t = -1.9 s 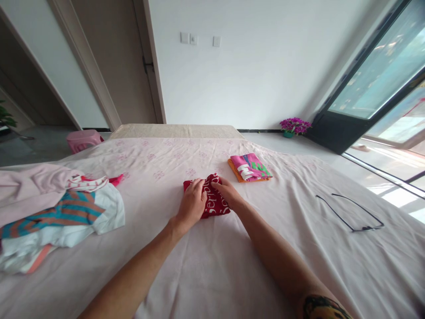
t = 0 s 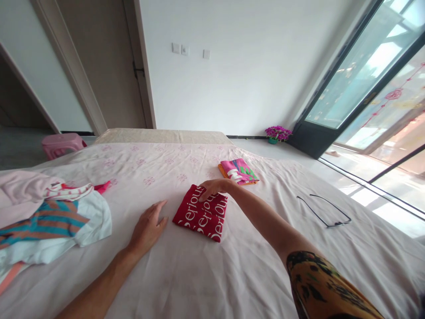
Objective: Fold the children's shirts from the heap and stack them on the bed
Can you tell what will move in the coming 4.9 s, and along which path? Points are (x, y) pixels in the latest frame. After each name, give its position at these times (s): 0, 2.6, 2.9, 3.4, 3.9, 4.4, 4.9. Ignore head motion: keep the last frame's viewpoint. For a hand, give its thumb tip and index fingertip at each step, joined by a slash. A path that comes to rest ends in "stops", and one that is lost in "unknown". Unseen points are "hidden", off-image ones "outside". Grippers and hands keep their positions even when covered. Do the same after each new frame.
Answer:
red shirt with white lettering: (201, 213) (238, 170) stops
light pink printed T-shirt: (21, 195) (21, 195) (21, 195) (21, 195) (21, 195) outside (118, 211)
left hand: (164, 216)/(167, 202) (166, 217)/(172, 208) (165, 218)/(172, 208) (164, 218)/(172, 208) (88, 194)/(84, 183) (15, 198)/outside (148, 199)/(151, 194)
right hand: (203, 204)/(198, 200) (248, 167)/(247, 163) (230, 168)/(229, 164) (208, 186)/(205, 176) (200, 196)/(197, 188) unknown

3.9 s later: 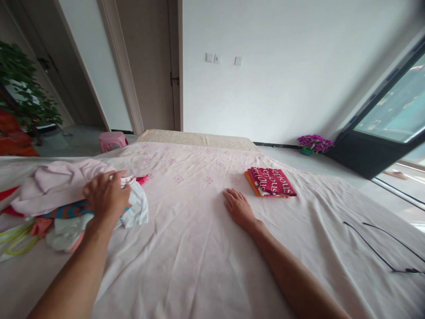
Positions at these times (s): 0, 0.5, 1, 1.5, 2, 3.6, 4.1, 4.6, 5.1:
light pink printed T-shirt: (58, 184) (61, 181) (189, 205) (197, 209) (200, 215) (204, 206) (203, 194) (200, 203) (219, 208)
left hand: (136, 184)/(134, 175) (91, 180)/(81, 178) (187, 197)/(187, 193) (168, 201)/(166, 195) (169, 201)/(168, 195) (181, 171)/(180, 172) unknown

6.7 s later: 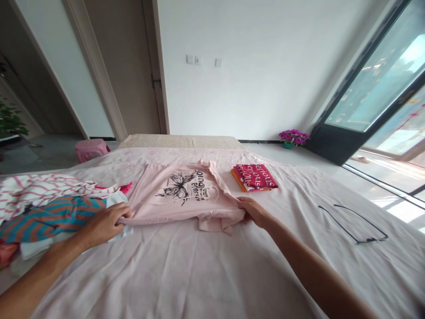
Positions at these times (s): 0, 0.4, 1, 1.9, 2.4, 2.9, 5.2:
light pink printed T-shirt: (183, 193) (180, 199) (181, 199) (182, 200) (182, 200) (182, 204) (185, 198)
left hand: (118, 225)/(127, 222) (129, 197)/(133, 194) (118, 198)/(122, 197) (142, 218)/(142, 216) (116, 240)/(131, 234) unknown
right hand: (236, 207)/(233, 206) (226, 193)/(221, 185) (225, 184)/(222, 178) (231, 220)/(230, 226) (233, 223)/(229, 225) (235, 222)/(233, 227) (242, 199)/(244, 203)

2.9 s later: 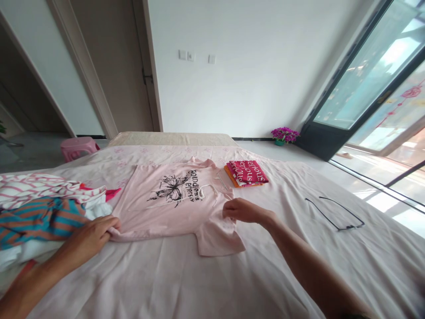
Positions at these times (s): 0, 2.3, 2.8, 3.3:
right hand: (227, 215)/(225, 220) (234, 193)/(236, 198) (236, 204)/(236, 203) (239, 196)/(234, 190)

